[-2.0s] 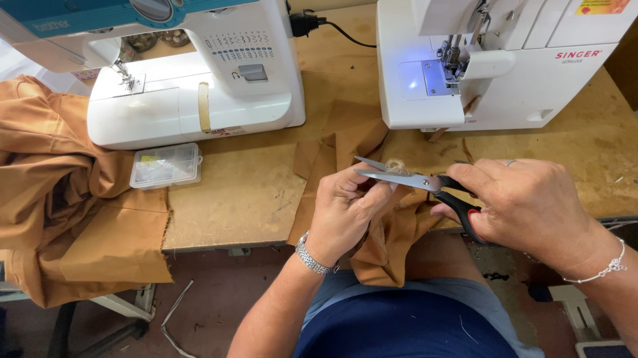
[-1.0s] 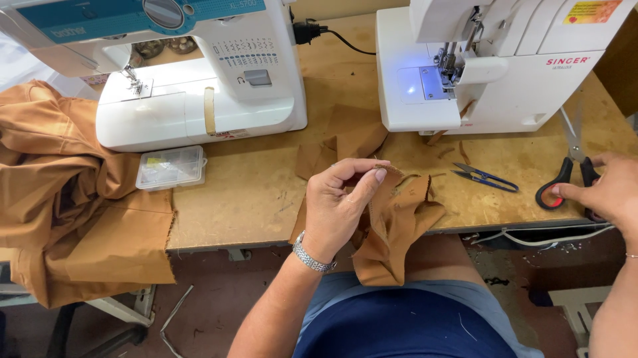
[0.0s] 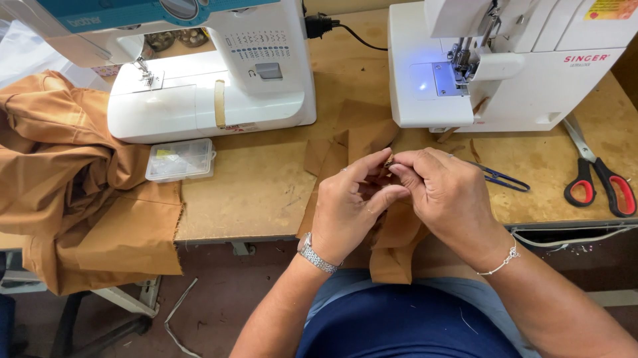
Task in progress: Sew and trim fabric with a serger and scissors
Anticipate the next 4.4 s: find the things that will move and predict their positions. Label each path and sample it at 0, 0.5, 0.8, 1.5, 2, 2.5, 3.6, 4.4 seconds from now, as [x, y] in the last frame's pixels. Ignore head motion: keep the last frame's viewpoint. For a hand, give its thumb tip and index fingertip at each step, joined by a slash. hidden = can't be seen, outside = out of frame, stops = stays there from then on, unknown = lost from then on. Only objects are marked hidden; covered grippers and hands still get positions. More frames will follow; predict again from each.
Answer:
folded brown fabric strip: [396, 229] [401, 231] [401, 230] [421, 204] [414, 201] [397, 210] [393, 204] [409, 217]
curled brown fabric strip: [357, 144] [362, 142] [362, 139] [343, 144] [348, 141] [336, 155] [332, 169] [332, 169]
left hand: [398, 180]/[386, 151] [393, 175]/[390, 181] [398, 177]/[397, 188] [317, 146]/[321, 147] [330, 149]/[333, 147] [348, 183]/[336, 176] [402, 221]/[404, 217] [392, 201]/[393, 191]
right hand: [393, 166]/[394, 167] [406, 166]/[406, 168] [402, 169]/[406, 177] [440, 126]/[443, 128] [420, 101]/[430, 88] [459, 177]/[465, 170] [390, 191]/[398, 171] [572, 176]/[588, 164]

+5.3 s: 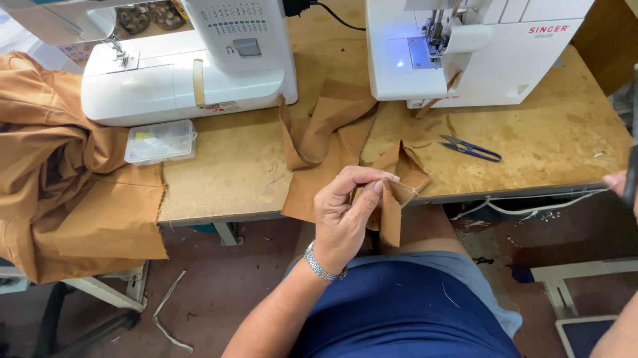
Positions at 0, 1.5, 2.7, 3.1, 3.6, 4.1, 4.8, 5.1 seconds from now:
scissors with black and red handles: hidden [437, 162] [437, 194] stops
folded brown fabric strip: [397, 194] [400, 196] [399, 204] stops
left hand: [380, 181]/[390, 180] [391, 186]/[393, 190] [396, 180]/[398, 183] [394, 180]/[396, 177] [396, 183]/[400, 175] [394, 185]/[399, 188] stops

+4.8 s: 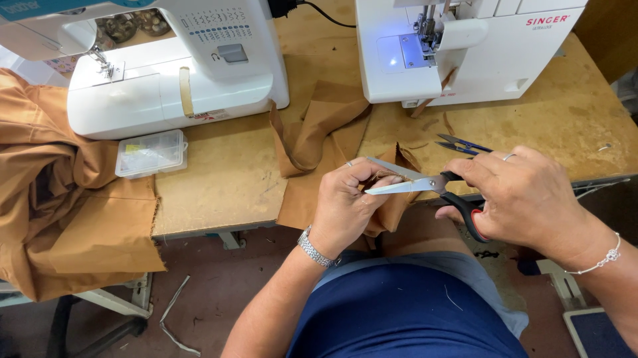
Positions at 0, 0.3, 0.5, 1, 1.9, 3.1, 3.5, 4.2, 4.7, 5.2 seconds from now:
scissors with black and red handles: [439, 185] [435, 184] [438, 181] [437, 182] [435, 181] [445, 174] [591, 123] [554, 138] stops
folded brown fabric strip: [395, 203] [394, 202] [395, 199] [394, 201] [392, 200] [392, 199] [389, 192] [398, 186] [393, 184] [397, 201]
left hand: [395, 180]/[398, 183] [394, 181]/[396, 180] [397, 180]/[400, 175] [397, 183]/[401, 179] [384, 173]/[389, 175] [390, 177]/[393, 176] [380, 164]/[384, 160] [388, 158]/[391, 153] [381, 159]/[374, 147] [400, 178]/[403, 176]
right hand: [436, 212]/[455, 169] [431, 206]/[464, 181] [432, 204]/[469, 185] [436, 201]/[462, 174] [432, 207]/[462, 172] [441, 204]/[477, 174] [563, 168]/[612, 131] [431, 186]/[431, 163] [432, 161]/[427, 155] [417, 191]/[418, 177]

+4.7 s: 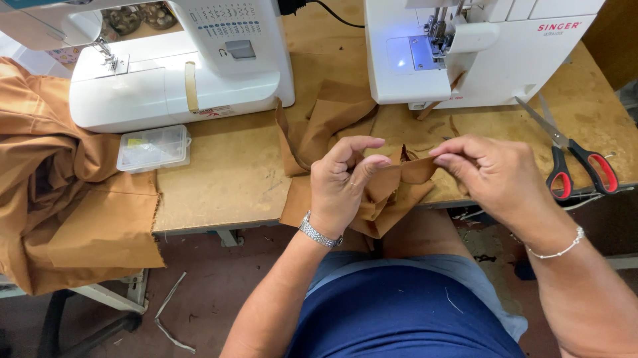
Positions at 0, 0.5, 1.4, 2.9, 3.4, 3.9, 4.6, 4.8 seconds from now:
folded brown fabric strip: [397, 184] [401, 202] [395, 186] [389, 173] [378, 178] [367, 170] [356, 174] [360, 170]
left hand: [386, 159]/[380, 147] [404, 179]/[408, 176] [362, 151]/[362, 139] [384, 191]/[398, 186] [305, 160]/[308, 156] [256, 150]/[230, 127] [305, 151]/[314, 139] [293, 143]/[306, 142]
right hand: [436, 162]/[431, 157] [421, 191]/[422, 178] [468, 147]/[469, 133] [438, 161]/[432, 158] [431, 161]/[427, 160] [414, 164]/[403, 162] [379, 187]/[375, 162] [409, 175]/[408, 166]

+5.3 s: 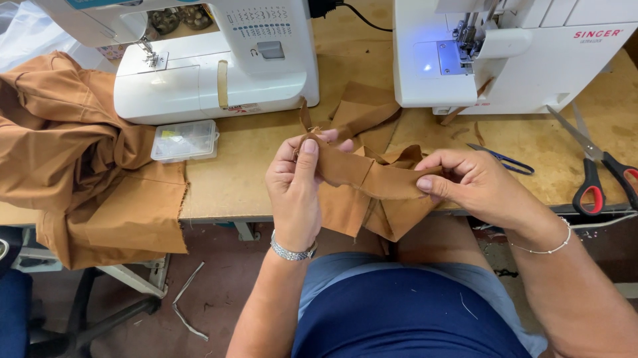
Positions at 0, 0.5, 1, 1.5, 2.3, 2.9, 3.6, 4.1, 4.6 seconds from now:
folded brown fabric strip: [374, 176] [380, 203] [370, 185] [390, 186] [399, 204] [403, 190] [396, 192] [404, 205] [408, 206]
left hand: [312, 144]/[320, 139] [399, 220]/[394, 181] [358, 172]/[359, 177] [298, 156]/[304, 165] [377, 194]/[383, 205] [386, 183]/[394, 169] [378, 175]/[390, 171] [384, 183]/[389, 178] [388, 181]/[397, 181]
right hand: [419, 183]/[414, 181] [387, 202]/[370, 197] [366, 191]/[360, 147] [406, 151]/[397, 153] [412, 186]/[407, 183] [397, 197]/[401, 192] [388, 203]/[387, 183] [443, 146]/[439, 149] [428, 180]/[422, 169]

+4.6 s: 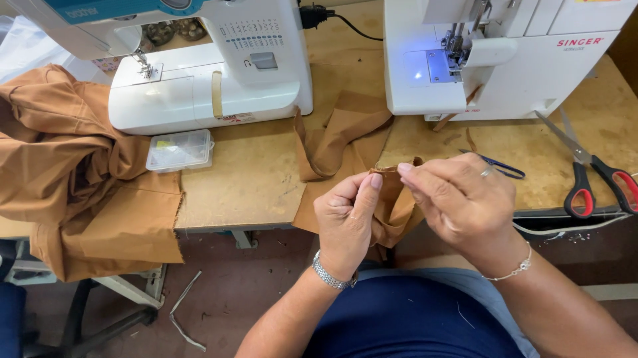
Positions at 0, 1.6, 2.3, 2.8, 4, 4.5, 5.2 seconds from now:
folded brown fabric strip: [394, 202] [408, 200] [406, 193] [416, 184] [412, 176] [410, 171] [414, 151]
left hand: [375, 178]/[384, 179] [383, 179]/[392, 169] [424, 208]/[390, 203] [416, 193]/[402, 194] [440, 117]/[427, 116] [441, 130]/[435, 130] [421, 160]/[439, 147]
right hand: [411, 175]/[405, 165] [573, 107]/[582, 96] [417, 178]/[419, 169] [432, 169]/[435, 166] [449, 134]/[450, 128] [458, 165]/[448, 148] [459, 171]/[445, 152]

